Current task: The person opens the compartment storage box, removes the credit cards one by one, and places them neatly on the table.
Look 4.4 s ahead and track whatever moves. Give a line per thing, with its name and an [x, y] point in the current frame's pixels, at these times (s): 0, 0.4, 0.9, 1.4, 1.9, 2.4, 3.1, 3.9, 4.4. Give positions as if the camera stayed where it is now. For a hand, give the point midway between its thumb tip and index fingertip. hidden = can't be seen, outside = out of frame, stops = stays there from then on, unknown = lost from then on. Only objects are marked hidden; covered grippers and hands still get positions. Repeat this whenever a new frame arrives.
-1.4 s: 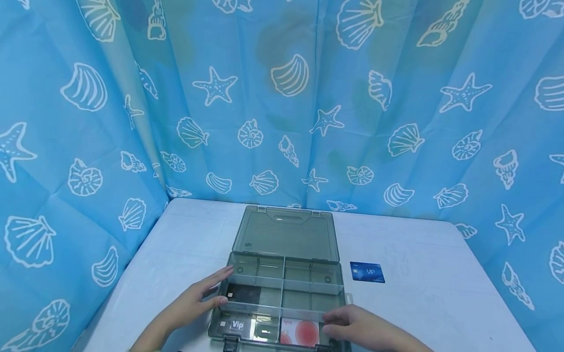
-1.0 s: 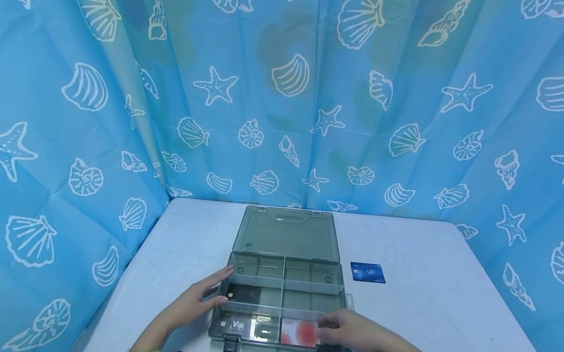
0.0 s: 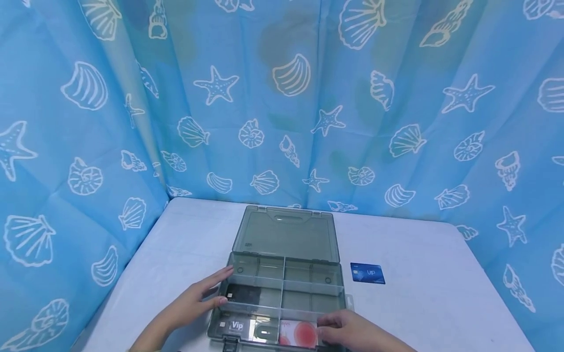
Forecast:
red and white card: [298, 333] [298, 334] [298, 334] [296, 330] [291, 329] [289, 328] [301, 326] [330, 308] [361, 295]
right hand: [319, 322] [316, 320] [318, 319] [316, 312] [304, 302] [293, 315] [311, 312] [339, 293] [369, 280]

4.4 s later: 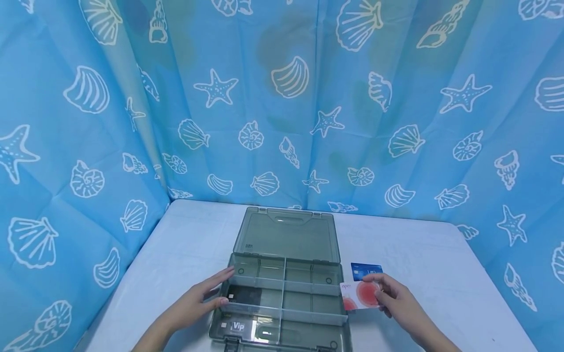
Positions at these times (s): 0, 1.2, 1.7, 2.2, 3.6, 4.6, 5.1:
red and white card: [361, 295] [403, 278] stops
right hand: [369, 280] [410, 265] [405, 268] [405, 268] [345, 286] [309, 289] [291, 284]

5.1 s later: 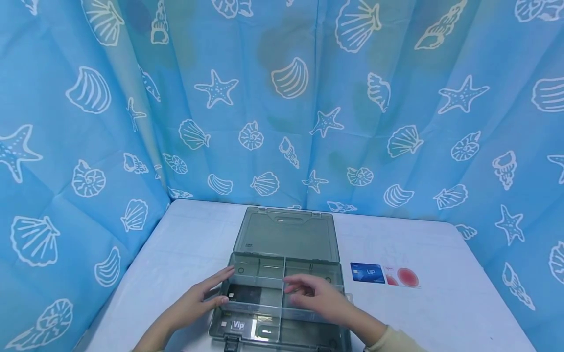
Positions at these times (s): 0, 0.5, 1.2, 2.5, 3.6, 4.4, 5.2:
plain black chip card: [244, 294] [244, 294] [244, 294] [237, 290] [236, 290] [247, 290] [274, 289]
right hand: [290, 283] [271, 282] [259, 284] [253, 271] [246, 280] [263, 279] [290, 277]

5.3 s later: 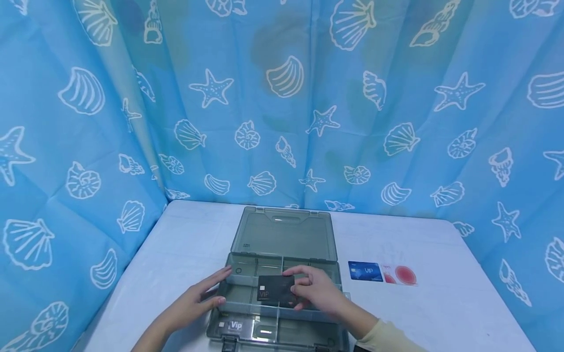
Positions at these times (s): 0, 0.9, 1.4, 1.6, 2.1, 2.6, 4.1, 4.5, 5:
plain black chip card: [276, 288] [317, 285] [344, 283] [357, 282] [373, 285] [371, 296] stops
right hand: [291, 276] [330, 273] [357, 272] [368, 272] [383, 273] [378, 284] [372, 283] [355, 283] [335, 287]

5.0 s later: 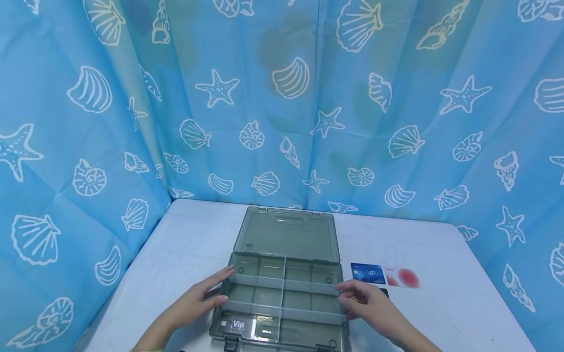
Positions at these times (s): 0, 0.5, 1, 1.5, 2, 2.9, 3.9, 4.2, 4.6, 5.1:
right hand: [338, 288] [318, 290] [301, 294] [278, 298] [262, 305] [249, 311] [258, 313] [252, 315] [255, 315] [256, 306]

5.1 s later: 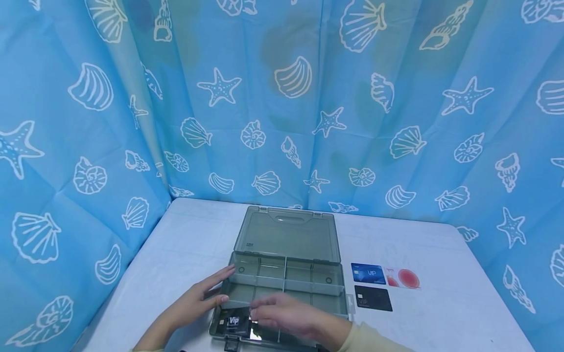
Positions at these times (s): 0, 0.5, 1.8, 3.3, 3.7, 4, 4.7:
black card with white Vip lettering: [234, 322] [228, 319] [232, 319] [279, 313] [299, 309] [319, 305] [361, 299]
right hand: [257, 305] [248, 299] [245, 308] [295, 299] [314, 295] [332, 289] [374, 286]

